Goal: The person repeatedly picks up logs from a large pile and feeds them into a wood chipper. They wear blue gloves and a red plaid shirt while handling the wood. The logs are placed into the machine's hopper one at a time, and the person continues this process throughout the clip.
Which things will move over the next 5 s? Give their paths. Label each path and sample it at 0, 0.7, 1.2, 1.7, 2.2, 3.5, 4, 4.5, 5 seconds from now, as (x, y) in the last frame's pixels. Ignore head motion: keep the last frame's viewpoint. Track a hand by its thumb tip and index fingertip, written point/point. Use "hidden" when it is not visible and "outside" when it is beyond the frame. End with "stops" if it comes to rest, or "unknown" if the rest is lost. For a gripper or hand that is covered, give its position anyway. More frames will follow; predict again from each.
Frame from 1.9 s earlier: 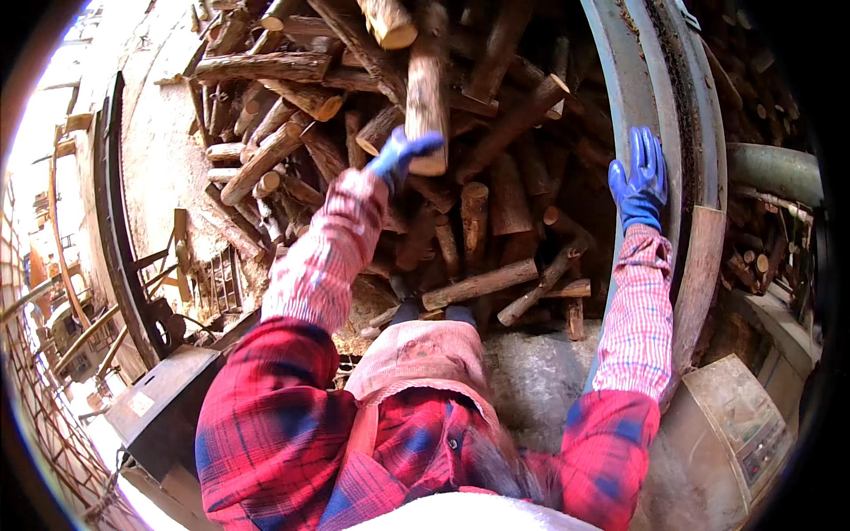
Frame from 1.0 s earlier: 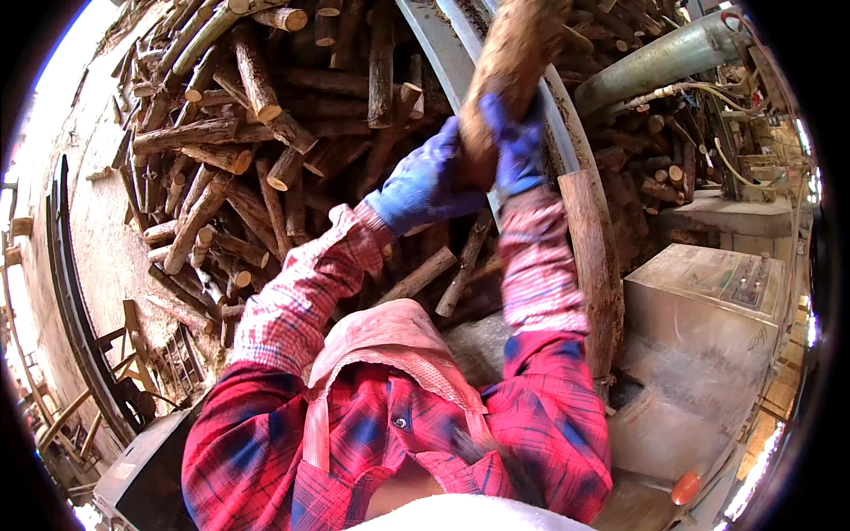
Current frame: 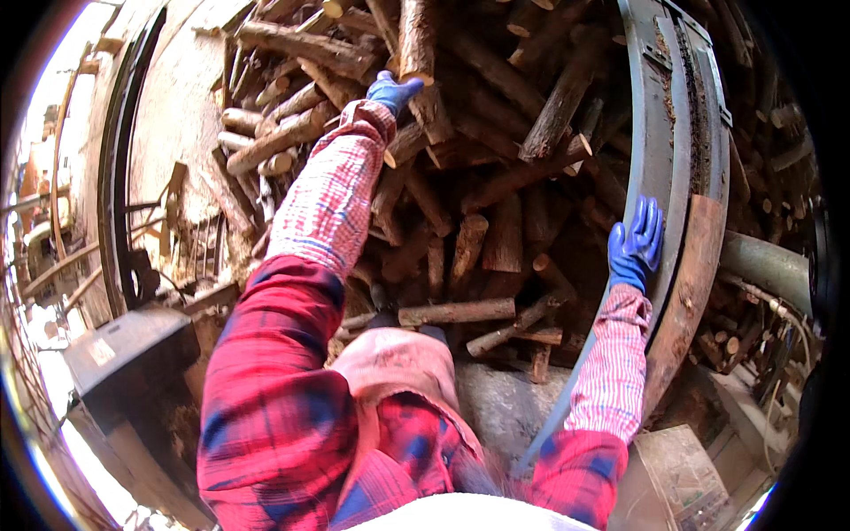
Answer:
thick log with orange end: (417, 40) (440, 59) (446, 66) (451, 72) (430, 72) (563, 340) (654, 361) (650, 381) (650, 381)
left hand: (423, 83)/(385, 74) (434, 145)/(444, 139) (402, 202)/(406, 208) (475, 95)/(436, 87) (454, 88)/(430, 84) (500, 432)/(522, 379) (500, 383)/(511, 351) (390, 279)/(383, 278) (455, 134)/(406, 125)
right hand: (622, 224)/(643, 197) (624, 225)/(649, 200) (623, 236)/(651, 217) (625, 251)/(650, 233) (620, 247)/(646, 227) (585, 330)/(576, 294) (632, 395)/(663, 377) (606, 352)/(645, 334) (615, 281)/(629, 256)

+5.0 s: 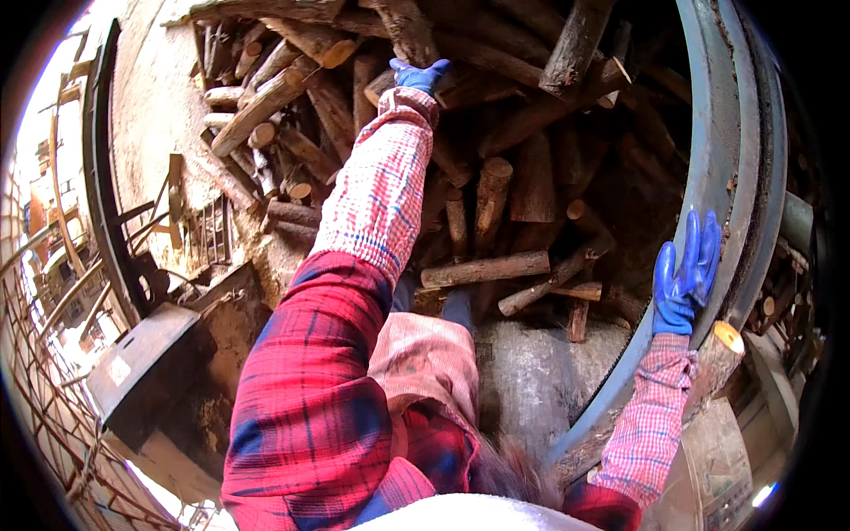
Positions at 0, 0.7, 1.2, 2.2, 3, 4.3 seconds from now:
knotty rough-barked log: (405, 27) (410, 461) (773, 408) (725, 328) (725, 328) hidden
slim reddish-brown log: (364, 93) (364, 93) (364, 93) (373, 117) (358, 204) (739, 297)
left hand: (451, 63)/(390, 63) (409, 335)/(434, 296) (593, 414)/(634, 353) (388, 135)/(368, 139) (336, 178)/(359, 167) (409, 234)/(400, 231)
right hand: (675, 241)/(693, 210) (547, 230)/(605, 197) unknown

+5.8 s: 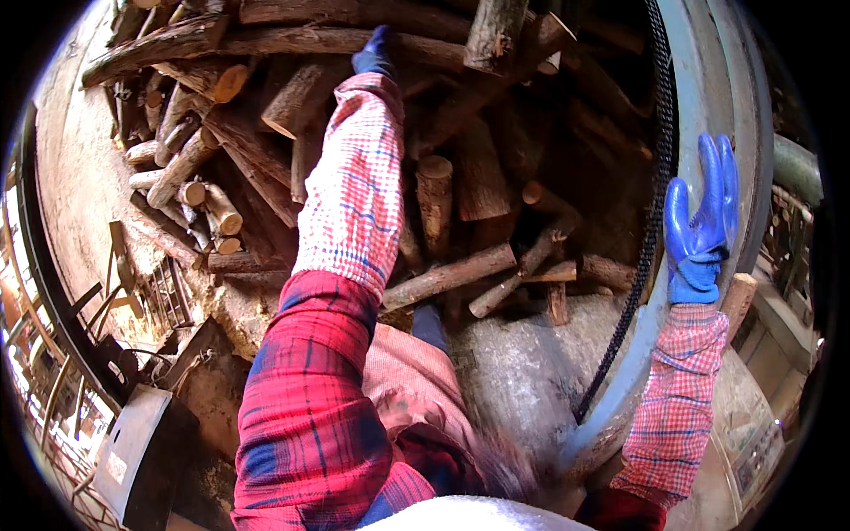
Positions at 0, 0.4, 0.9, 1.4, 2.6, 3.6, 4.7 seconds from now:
slender pinkish-brown log: (348, 44) (273, 191) outside hidden (729, 339) (729, 339) hidden
thick grey-barked log: (495, 29) (495, 29) (495, 29) (495, 29) outside (587, 338) (741, 309)
left hand: (385, 31)/(384, 46) (302, 176)/(324, 181) (289, 396)/(304, 378) (524, 393)/(557, 346) (522, 64)/(461, 25) (445, 421)/(410, 379) (415, 336)/(392, 284)
right hand: (689, 179)/(705, 137) (676, 172)/(697, 133) (418, 417)/(409, 364) unknown

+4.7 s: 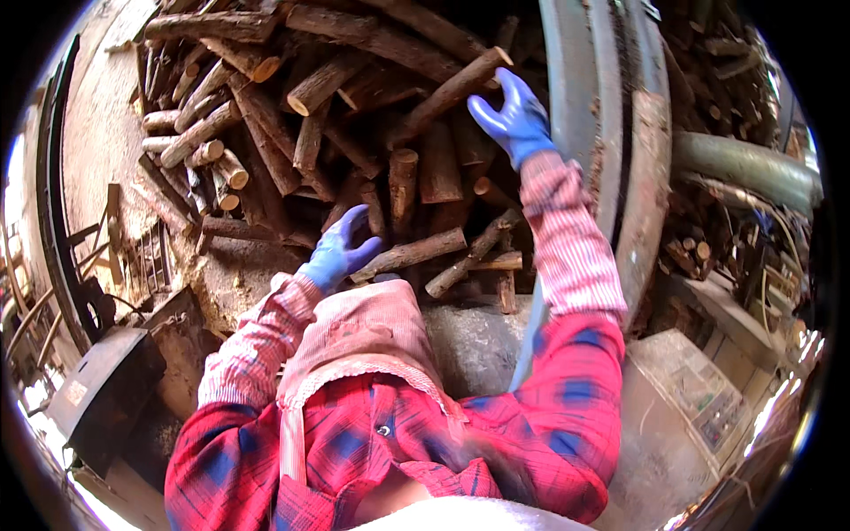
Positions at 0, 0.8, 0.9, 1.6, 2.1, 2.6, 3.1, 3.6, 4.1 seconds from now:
smooth dark brown log: (449, 96) (425, 105) (405, 125) (454, 127) (668, 133) (619, 284) stops
pale knotted log: (352, 149) (352, 149) (352, 149) (352, 149) (352, 149) (352, 149) (356, 140) (322, 203) (360, 222)
left hand: (374, 244)/(362, 209) (321, 292)/(324, 288) (328, 269)/(326, 260) (474, 207)/(461, 167) (517, 229)/(512, 173) (309, 267)/(297, 263) (297, 296)/(297, 296) (294, 292)/(293, 287) (369, 215)/(372, 206)
right hand: (487, 101)/(514, 77) (433, 75)/(453, 64) (404, 119)/(423, 97) (417, 258)/(478, 224) (642, 190)/(681, 179) (485, 186)/(522, 158) (355, 164)/(376, 137) (330, 215)/(331, 216) (360, 303)/(377, 265)

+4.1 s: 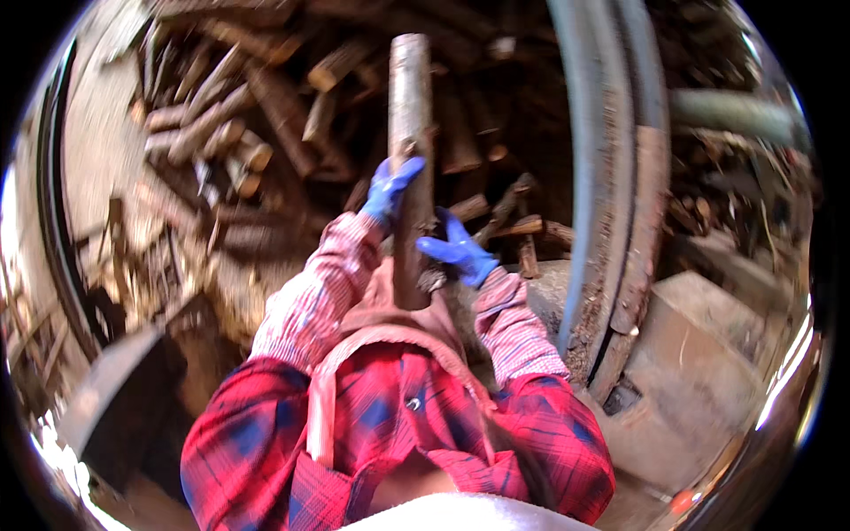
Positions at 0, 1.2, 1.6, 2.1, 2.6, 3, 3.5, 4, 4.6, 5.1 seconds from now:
pale knotted log: (412, 166) (635, 100) (635, 100) (635, 100) (635, 100) (635, 100) (635, 100) hidden hidden hidden
thin flaky-barked log: (395, 188) (395, 188) (395, 188) (398, 194) (379, 226) (366, 230) (490, 121) (646, 57) (636, 149) (636, 149)
straight greenish-pink log: (465, 210) (465, 210) (465, 210) (465, 210) (465, 210) (465, 210) (465, 210) (465, 210) (465, 210) (427, 226)
left hand: (418, 161)/(415, 157) (327, 217)/(317, 222) (341, 170)/(334, 174) (400, 181)/(400, 167) (368, 233)/(361, 230) (346, 260)/(341, 270) (448, 260)/(434, 222) (384, 265)/(369, 247) (375, 262)/(370, 252) (321, 264)/(316, 260)
right hand: (421, 241)/(427, 210) (569, 140)/(598, 116) (572, 138)/(602, 118) (595, 148)/(622, 128) unknown

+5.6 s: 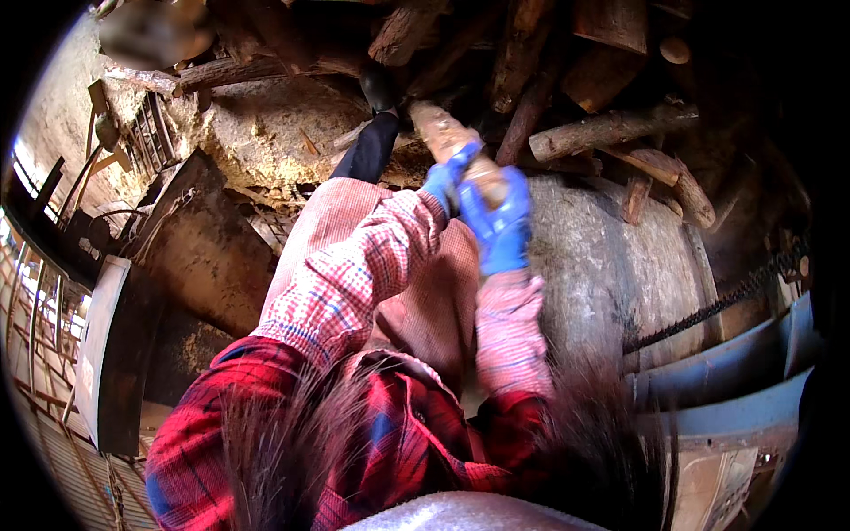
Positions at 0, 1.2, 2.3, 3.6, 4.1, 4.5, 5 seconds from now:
straight greenish-pink log: (458, 150) outside hidden hidden hidden hidden outside
thick peeling orange-brown log: (519, 53) (519, 53) (519, 53) (548, 22) (494, 148) (470, 212) hidden
left hand: (472, 149)/(489, 162) (390, 479)/(317, 475) (551, 224)/(513, 99) (432, 153)/(434, 149) (499, 137)/(523, 162) (448, 335)/(458, 276) (476, 488)/(505, 349)
right hand: (476, 181)/(501, 171) (464, 520)/(563, 380) unknown

